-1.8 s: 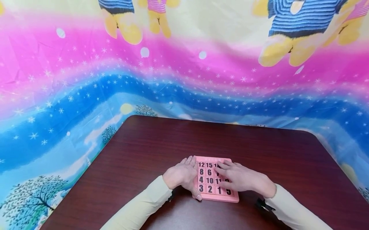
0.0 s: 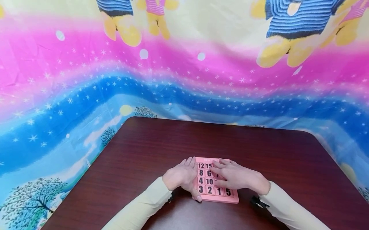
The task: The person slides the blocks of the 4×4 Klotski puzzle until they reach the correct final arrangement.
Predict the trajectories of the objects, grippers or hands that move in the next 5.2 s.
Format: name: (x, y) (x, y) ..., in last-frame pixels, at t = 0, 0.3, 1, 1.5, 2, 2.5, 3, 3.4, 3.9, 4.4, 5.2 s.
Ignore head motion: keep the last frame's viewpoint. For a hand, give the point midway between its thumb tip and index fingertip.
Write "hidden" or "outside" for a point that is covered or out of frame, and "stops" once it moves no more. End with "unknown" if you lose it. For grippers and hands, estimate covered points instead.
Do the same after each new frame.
pink number 15 tile: (209, 166) (209, 166) (212, 166) (217, 167) hidden hidden hidden hidden (216, 167) stops
right hand: (214, 176) (210, 177) (214, 177) (219, 177) (209, 176) (204, 176) (210, 176) (212, 177) (206, 185) stops

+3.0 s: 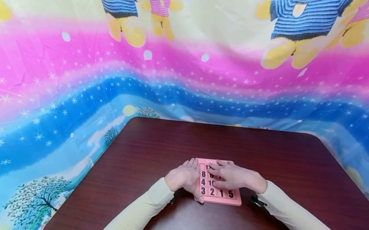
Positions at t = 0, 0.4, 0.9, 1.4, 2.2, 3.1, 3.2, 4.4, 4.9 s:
right hand: (212, 177) (215, 179) (208, 187) (207, 184) (207, 186) (204, 184) (204, 182) (207, 196) (205, 190)

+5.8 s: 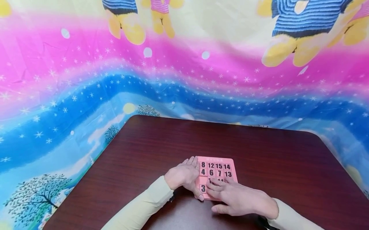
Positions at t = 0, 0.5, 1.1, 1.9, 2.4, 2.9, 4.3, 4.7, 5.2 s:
pink number 3 tile: (204, 188) (203, 188) (203, 188) (203, 180) stops
pink number 2 tile: (212, 189) (212, 189) (212, 189) (212, 189) (212, 189) (210, 189) (203, 189) stops
pink number 1 tile: hidden hidden hidden hidden hidden hidden (222, 190) (220, 190) (214, 190)
right hand: (210, 201) (209, 204) (208, 205) (210, 195) (220, 204) (218, 204) (227, 206) (225, 206) (219, 205)

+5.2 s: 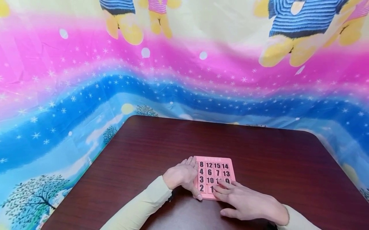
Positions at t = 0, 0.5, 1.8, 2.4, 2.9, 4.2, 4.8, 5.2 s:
pink number 9 tile: (228, 181) (228, 181) (228, 181) (227, 182) (227, 182) (228, 191) stops
right hand: (217, 204) (224, 200) (228, 205) (230, 192) (230, 193) (230, 187) stops

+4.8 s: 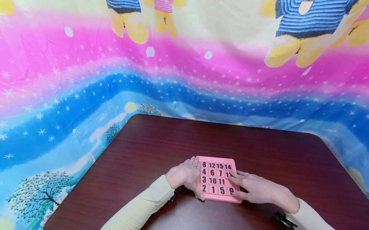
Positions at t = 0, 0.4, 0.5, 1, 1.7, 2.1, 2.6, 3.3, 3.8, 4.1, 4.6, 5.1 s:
pink number 13 tile: (229, 175) (229, 177) (229, 178) (230, 182) stops
pink number 14 tile: (228, 167) (228, 167) (228, 167) (228, 167) (228, 167) (228, 167) (228, 171) (229, 174) hidden hidden hidden (229, 174)
pink number 15 tile: (220, 166) (220, 166) (220, 166) (220, 166) (220, 166) (220, 166) (220, 166) (220, 166) (219, 166) (220, 166) (221, 166) (228, 167)
right hand: (232, 188) (233, 189) (233, 191) (233, 196) (230, 180) (230, 176) (230, 180) (228, 184) (219, 177) (219, 177) (222, 176) (229, 177)

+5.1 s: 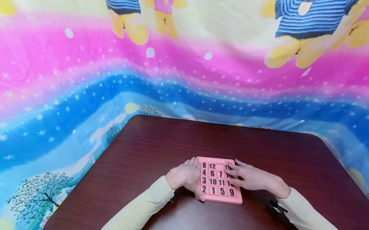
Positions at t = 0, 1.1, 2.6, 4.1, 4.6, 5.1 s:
pink number 12 tile: (212, 166) (213, 166) hidden hidden (220, 167) (220, 167)
pink number 8 tile: (205, 165) (205, 165) (205, 165) (212, 166) stops
right hand: (229, 178) (214, 175) (209, 175) (212, 181) (210, 185) (209, 184)

